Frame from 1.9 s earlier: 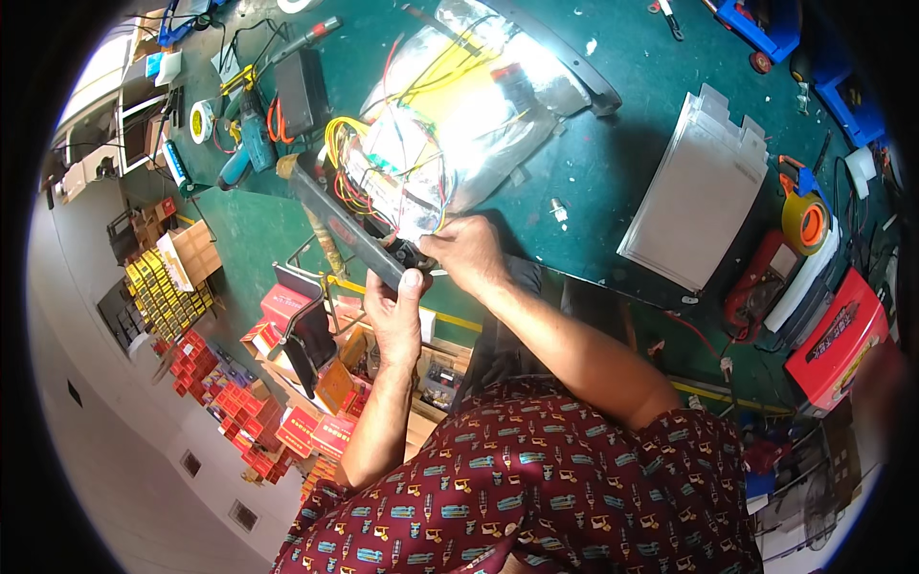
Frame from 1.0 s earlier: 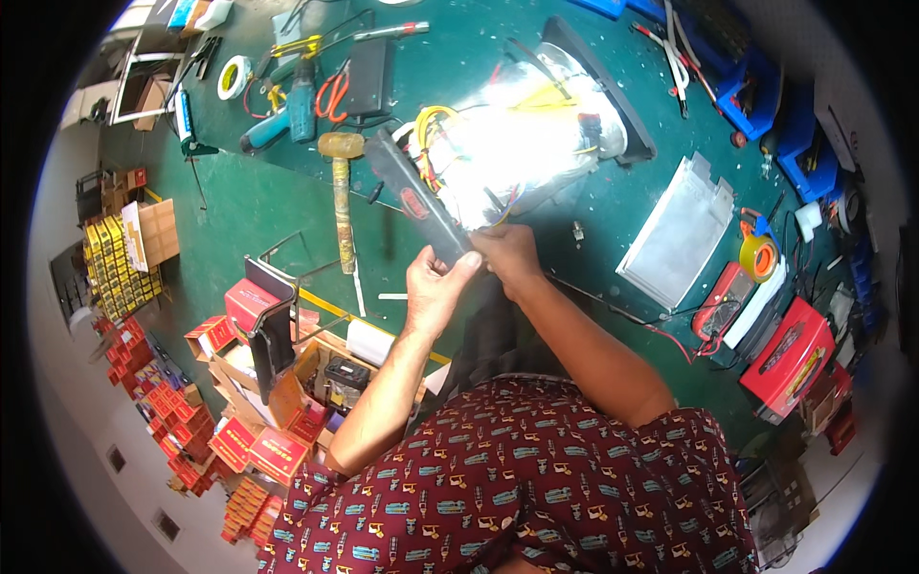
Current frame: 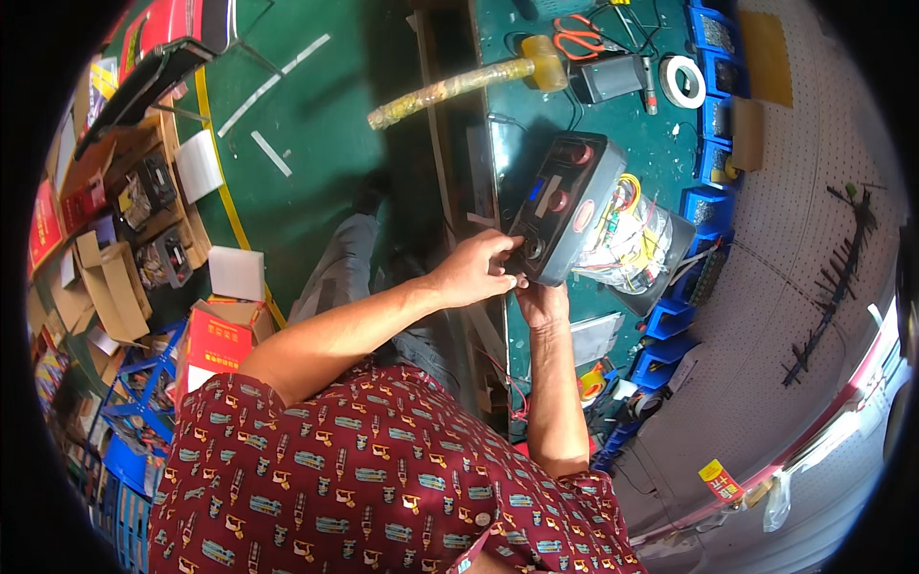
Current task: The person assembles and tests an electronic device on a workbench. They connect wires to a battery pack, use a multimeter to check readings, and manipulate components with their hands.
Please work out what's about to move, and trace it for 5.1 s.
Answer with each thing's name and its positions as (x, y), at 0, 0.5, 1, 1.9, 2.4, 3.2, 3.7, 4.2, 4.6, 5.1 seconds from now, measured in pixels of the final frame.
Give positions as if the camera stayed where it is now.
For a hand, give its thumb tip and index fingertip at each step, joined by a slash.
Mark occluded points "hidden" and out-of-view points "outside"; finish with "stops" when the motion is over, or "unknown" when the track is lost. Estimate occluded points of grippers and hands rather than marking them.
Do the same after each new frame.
left hand: (511, 282)/(523, 242) (509, 275)/(526, 242) (519, 277)/(529, 245) (519, 264)/(528, 243) (532, 251)/(531, 243) (531, 254)/(531, 243) (529, 261)/(532, 247) stops
right hand: (541, 254)/(536, 244) (549, 255)/(540, 249) (556, 260)/(552, 249) (555, 277)/(546, 253) (559, 278)/(552, 254) (564, 259)/(550, 249) (562, 263)/(554, 256) stops

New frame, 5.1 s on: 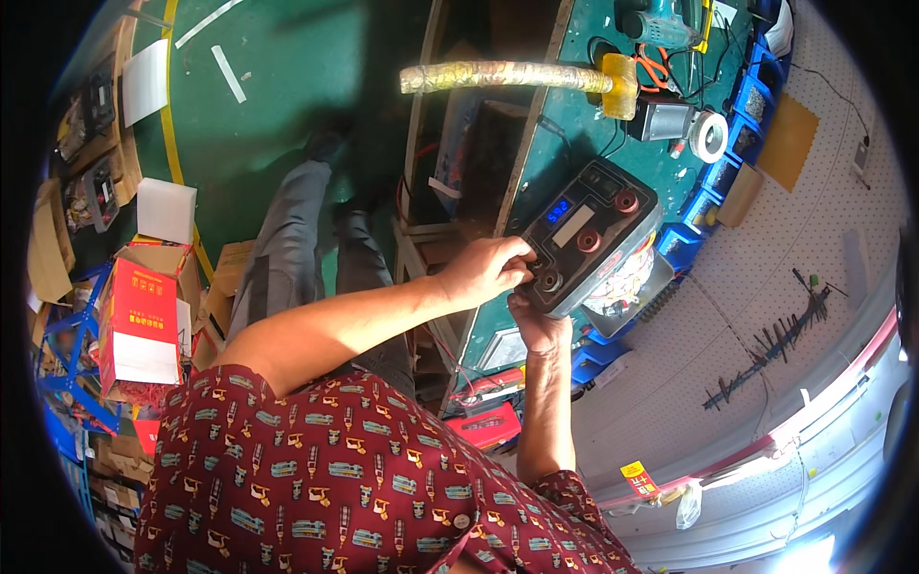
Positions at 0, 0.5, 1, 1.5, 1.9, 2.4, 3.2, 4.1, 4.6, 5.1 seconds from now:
battery pack device with black control panel: (597, 244) (596, 244) (600, 250) (573, 220) (568, 216) (565, 206) stops
left hand: (522, 275)/(531, 260) (524, 280)/(532, 265) (559, 289)/(562, 202) (519, 270)/(532, 206) (520, 271)/(516, 198) (513, 268)/(501, 184) (520, 267)/(509, 186) (524, 267)/(516, 192) stops
right hand: (555, 276)/(545, 268) (554, 278)/(543, 264) (529, 254)/(519, 238) (504, 249)/(493, 238) (514, 251)/(507, 240) (514, 256)/(509, 244) (516, 248)/(509, 237) (513, 242)/(505, 228) (522, 246)/(513, 233) (506, 237)/(501, 225)

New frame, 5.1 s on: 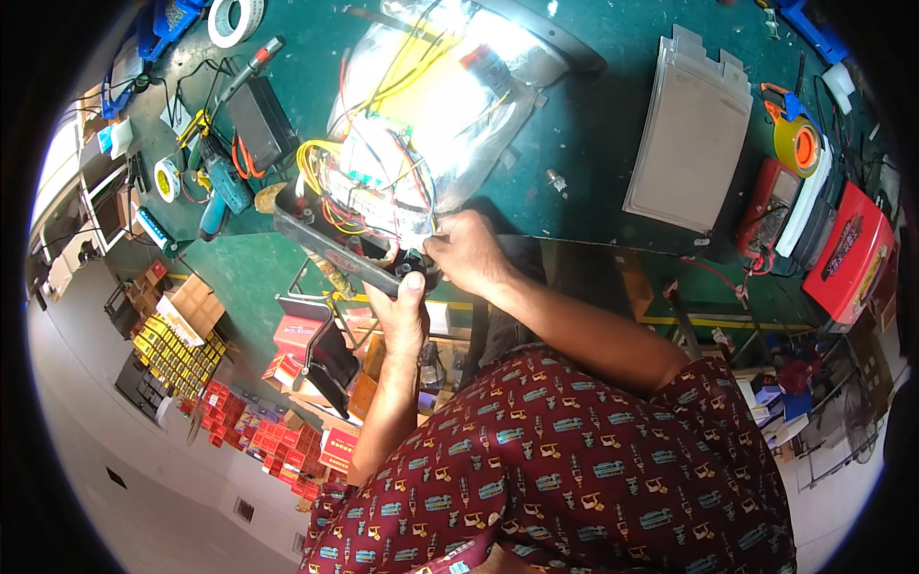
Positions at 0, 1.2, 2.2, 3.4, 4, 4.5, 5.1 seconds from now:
battery pack device with black control panel: (409, 143) (415, 138) (393, 163) (375, 183) (379, 181) (382, 182) (392, 175)
left hand: (414, 276)/(385, 248) (435, 266)/(425, 224) (465, 263)/(445, 225) (484, 248)/(448, 220) (486, 247)/(445, 224) (481, 244)/(447, 225) (488, 250)/(454, 223)
right hand: (425, 245)/(423, 239) (455, 207)/(456, 214) (465, 192)/(473, 181) (445, 249)/(449, 218) (458, 246)/(455, 222) (450, 249)/(461, 216) (462, 254)/(457, 221)

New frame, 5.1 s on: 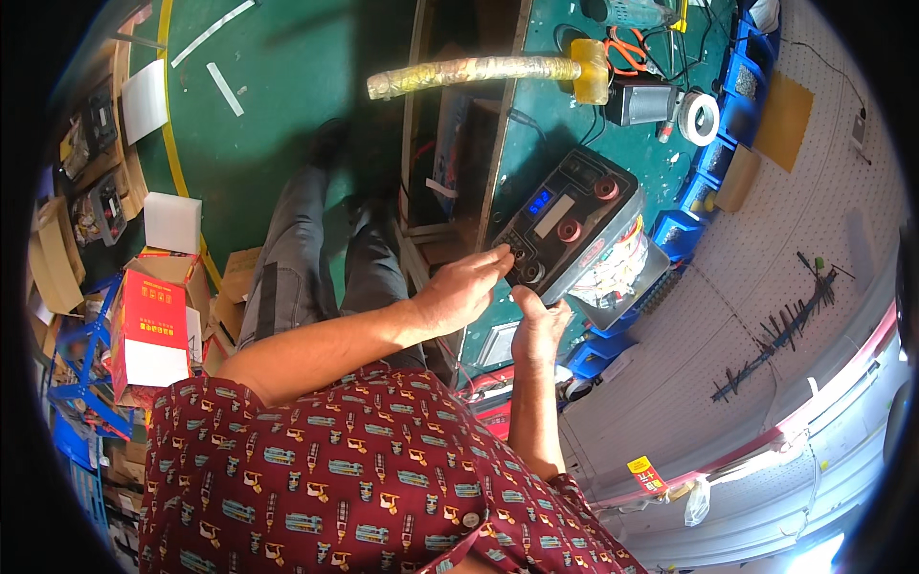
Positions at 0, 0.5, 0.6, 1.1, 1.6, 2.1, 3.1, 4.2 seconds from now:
left hand: (488, 285)/(511, 257) (483, 286)/(509, 259) (486, 282)/(508, 258) (508, 261)/(516, 247) (514, 260)/(518, 247) (505, 261)/(511, 247) (506, 262)/(512, 243) (501, 247)/(504, 237)
right hand: (518, 291)/(527, 271) (519, 291)/(528, 270) (518, 291)/(526, 271) (516, 285)/(526, 268) (514, 290)/(524, 273) (511, 284)/(521, 266) (514, 288)/(519, 263) (499, 281)/(504, 263)

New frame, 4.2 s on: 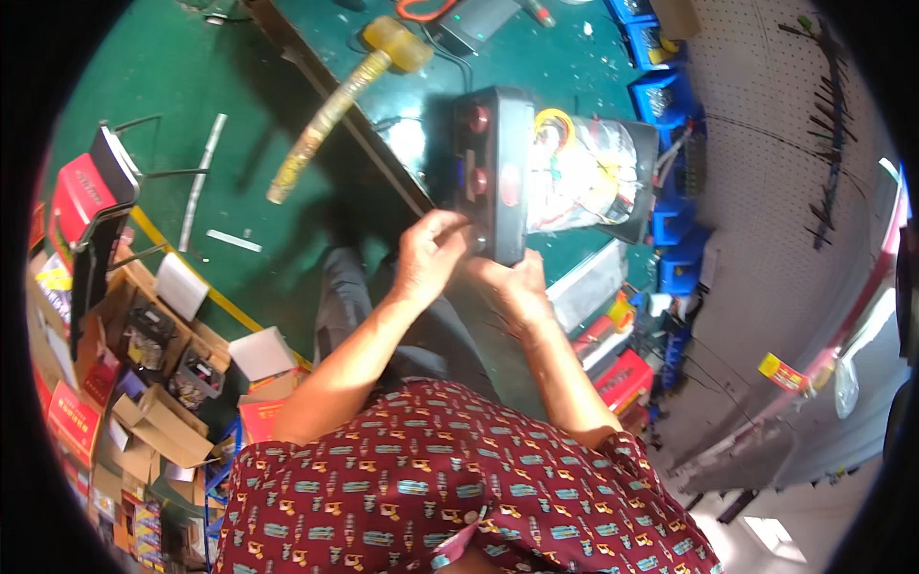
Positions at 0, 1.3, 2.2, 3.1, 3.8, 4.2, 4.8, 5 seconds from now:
small metal tool: hidden hidden hidden hidden hidden (450, 227) (468, 224) (469, 223)
left hand: (468, 233)/(468, 222) (454, 225)/(457, 218) (458, 230)/(462, 216) (399, 128)/(396, 105) (422, 80)/(415, 79) (449, 231)/(441, 233) (474, 235)/(472, 217) (474, 231)/(473, 220)
right hand: (474, 265)/(479, 245) (469, 260)/(475, 243) (469, 257)/(475, 240) (471, 256)/(481, 240) (472, 258)/(480, 242) (481, 253)/(484, 239) stops

